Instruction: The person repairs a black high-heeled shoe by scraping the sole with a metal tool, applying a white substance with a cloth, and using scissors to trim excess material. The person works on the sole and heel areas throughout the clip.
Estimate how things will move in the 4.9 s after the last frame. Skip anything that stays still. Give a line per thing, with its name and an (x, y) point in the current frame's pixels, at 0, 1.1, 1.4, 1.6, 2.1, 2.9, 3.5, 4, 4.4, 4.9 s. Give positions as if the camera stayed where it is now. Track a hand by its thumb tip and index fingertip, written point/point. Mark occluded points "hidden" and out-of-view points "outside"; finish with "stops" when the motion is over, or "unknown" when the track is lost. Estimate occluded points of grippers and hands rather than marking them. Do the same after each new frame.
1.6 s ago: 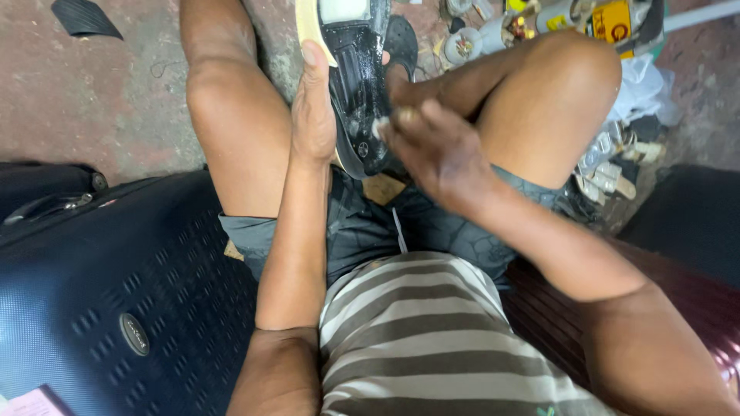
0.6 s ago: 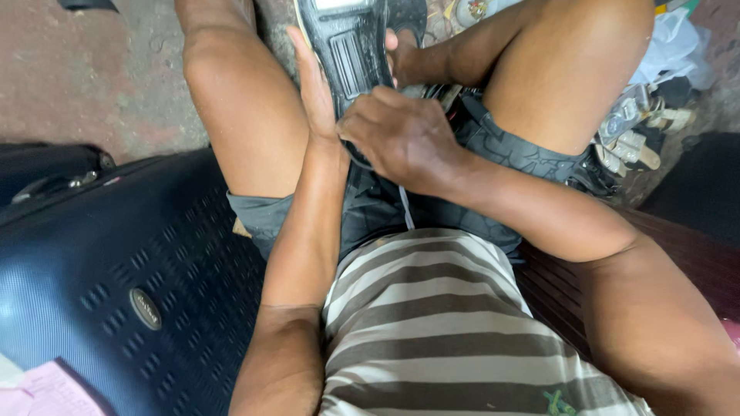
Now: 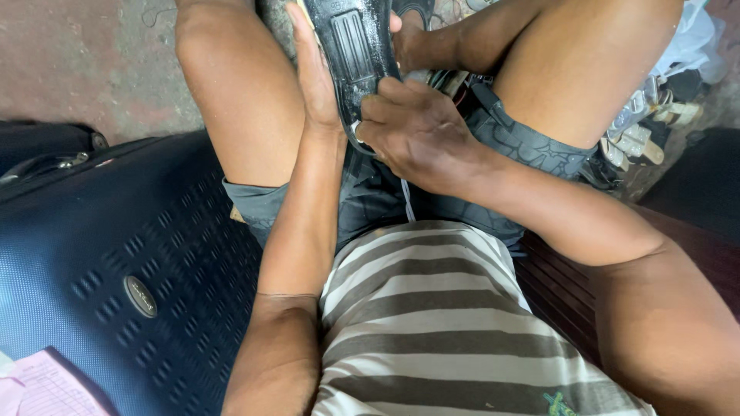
black shoe with cream trim: (350, 29) (359, 33) (356, 39) (362, 45) (360, 109) (374, 62) (371, 46) (369, 61) (381, 57) (384, 61)
small white cloth: (356, 132) (369, 43) (364, 94) (364, 11) (324, 41) (360, 54) (380, 61) (381, 45) (381, 23) (381, 0)
left hand: (289, 13)/(370, 14) (289, 6)/outside (295, 7)/(374, 11) (304, 9)/(372, 6) (293, 11)/outside (317, 26)/(394, 38) (323, 25)/(380, 22) (316, 17)/(381, 21) (333, 20)/(408, 40) (336, 23)/(404, 39)
right hand: (367, 132)/(374, 132) (400, 72)/(388, 68) (389, 98)/(385, 100) (391, 35)/(388, 32) (343, 50)/(345, 44) outside (403, 54)/(394, 55) (392, 58)/(399, 43) unknown

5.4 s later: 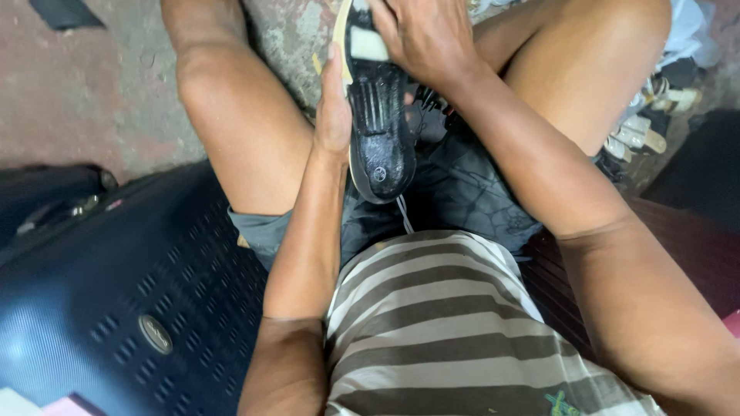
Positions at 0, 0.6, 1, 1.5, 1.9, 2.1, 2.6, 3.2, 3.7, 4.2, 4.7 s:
black shoe with cream trim: (373, 83) (360, 71) (355, 71) (341, 51) (275, 39) (273, 18) outside outside (535, 3) (541, 9) (523, 10)
small white cloth: (361, 5) (362, 172) (365, 130) (358, 82) (445, 81) (455, 81) hidden hidden hidden hidden hidden
metal scissors: hidden hidden hidden hidden hidden hidden hidden (528, 70) (581, 42) (583, 41) (549, 65)
left hand: (330, 48)/(395, 63) (303, 40)/(372, 54) (303, 43)/(361, 48) (281, 34)/(347, 32) (235, 6)/outside outside outside outside outside outside outside
right hand: (374, 9)/(381, 7) (368, 155)/(372, 154) (390, 145)/(386, 138) (392, 87)/(384, 85) unknown

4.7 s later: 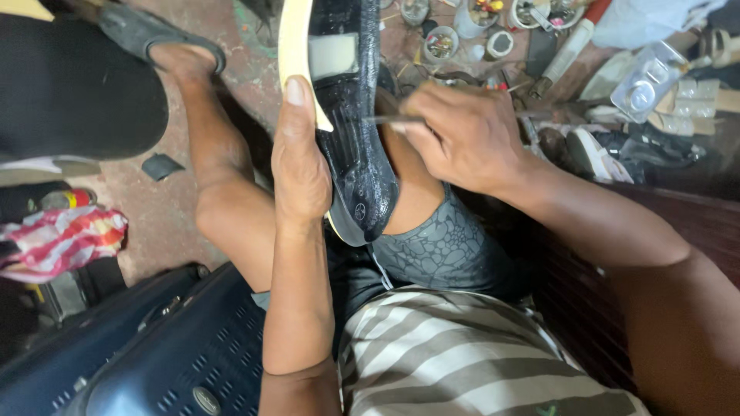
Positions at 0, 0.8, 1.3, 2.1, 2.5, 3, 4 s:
black shoe with cream trim: (345, 102) (327, 102) (326, 100) (325, 98) (323, 99) (330, 103) (340, 102)
metal scissors: (416, 120) (396, 116) (392, 94) (404, 126) (395, 110) (399, 120) (397, 100)
left hand: (285, 82)/(339, 66) (256, 86)/(326, 76) (261, 80)/(321, 70) (249, 87)/(305, 65) (254, 121)/(182, 81) (273, 72)/(332, 57) (276, 66)/(313, 40)
right hand: (394, 118)/(414, 114) (390, 110)/(399, 104) (403, 107)/(417, 98) (393, 123)/(405, 115) (396, 111)/(405, 102) (407, 122)/(421, 117) (412, 105)/(431, 103)

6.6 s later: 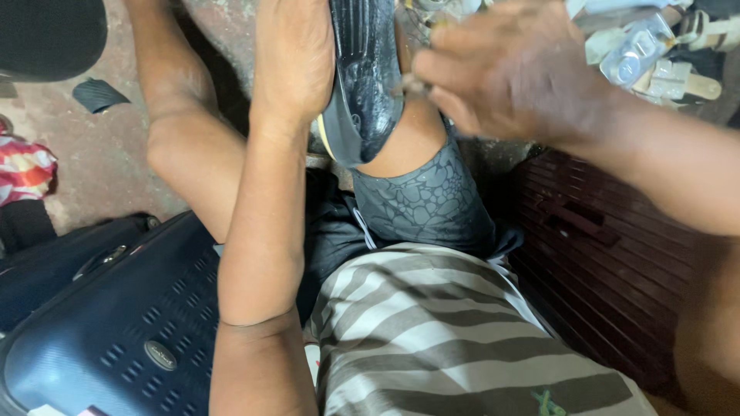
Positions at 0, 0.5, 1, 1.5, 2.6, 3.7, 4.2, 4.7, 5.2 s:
black shoe with cream trim: hidden (322, 43) (330, 40) (340, 40) (354, 44) (356, 47) (362, 50) (360, 49) (346, 45)
metal scissors: (416, 83) (402, 89) (398, 75) (408, 69) (406, 68) (408, 69) (414, 89) (414, 96) (404, 72)
right hand: (428, 84)/(437, 72) (410, 86)/(426, 83) (420, 87)/(432, 81) (423, 81)/(438, 78) (422, 77)/(436, 74) (431, 88)/(445, 77) (428, 81)/(440, 77) (423, 89)/(435, 83) (427, 81)/(437, 77)

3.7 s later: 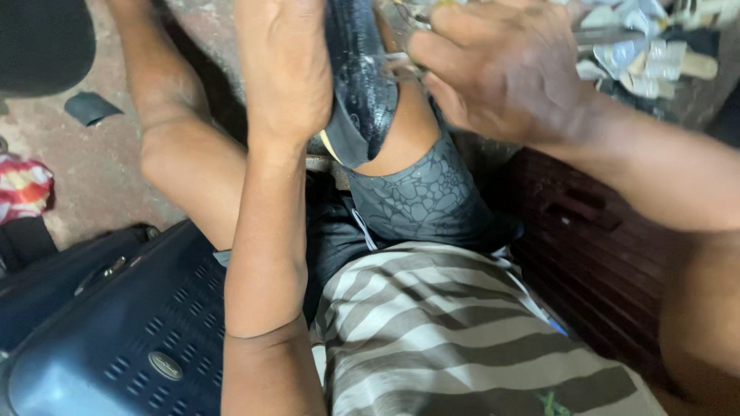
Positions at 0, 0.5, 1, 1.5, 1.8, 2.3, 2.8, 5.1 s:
metal scissors: (407, 62) (414, 83) (413, 91) (403, 66) (403, 66) (409, 66) (418, 93) (430, 63)
right hand: (431, 82)/(445, 71) (428, 75)/(440, 71) (422, 83)/(435, 77) (427, 75)/(437, 71) (428, 78)/(440, 75) (432, 80)/(443, 73) (432, 78)/(437, 71) (449, 67)/(465, 60)

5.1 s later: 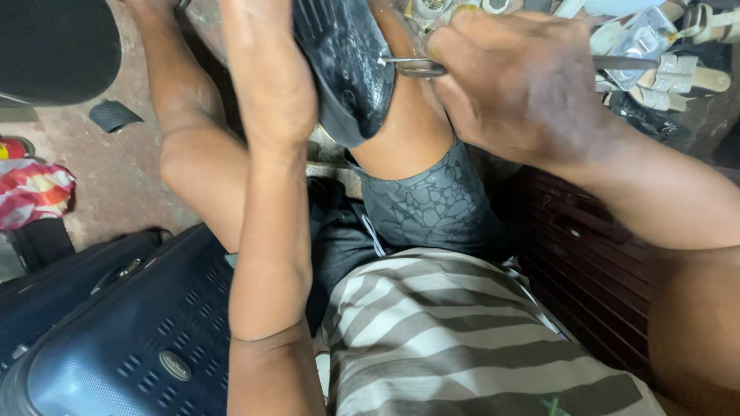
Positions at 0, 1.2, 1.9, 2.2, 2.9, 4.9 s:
metal scissors: (428, 67) (397, 59) (407, 90) (406, 87) (398, 61) (400, 60)
right hand: (446, 71)/(461, 63) (408, 70)/(427, 69) (411, 80)/(430, 75) (418, 72)/(427, 68) (399, 80)/(417, 68) (410, 79)/(416, 58)

